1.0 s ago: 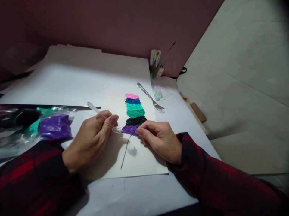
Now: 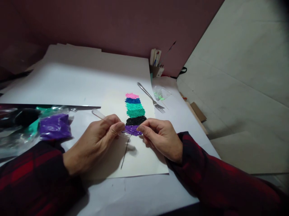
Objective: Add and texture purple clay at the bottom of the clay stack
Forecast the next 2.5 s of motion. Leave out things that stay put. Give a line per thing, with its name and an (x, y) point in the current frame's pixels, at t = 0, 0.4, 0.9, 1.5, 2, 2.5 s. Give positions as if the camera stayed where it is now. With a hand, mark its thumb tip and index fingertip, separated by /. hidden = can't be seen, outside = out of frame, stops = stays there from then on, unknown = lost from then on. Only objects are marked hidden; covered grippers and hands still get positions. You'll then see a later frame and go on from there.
clear plastic fork: (109, 121) (113, 122) (116, 123) (108, 119) (115, 123) (117, 123)
left hand: (124, 122)/(122, 134) (126, 124)/(125, 134) (128, 124)/(124, 135) (123, 120)/(119, 132) (128, 124)/(125, 135) (129, 124)/(124, 136)

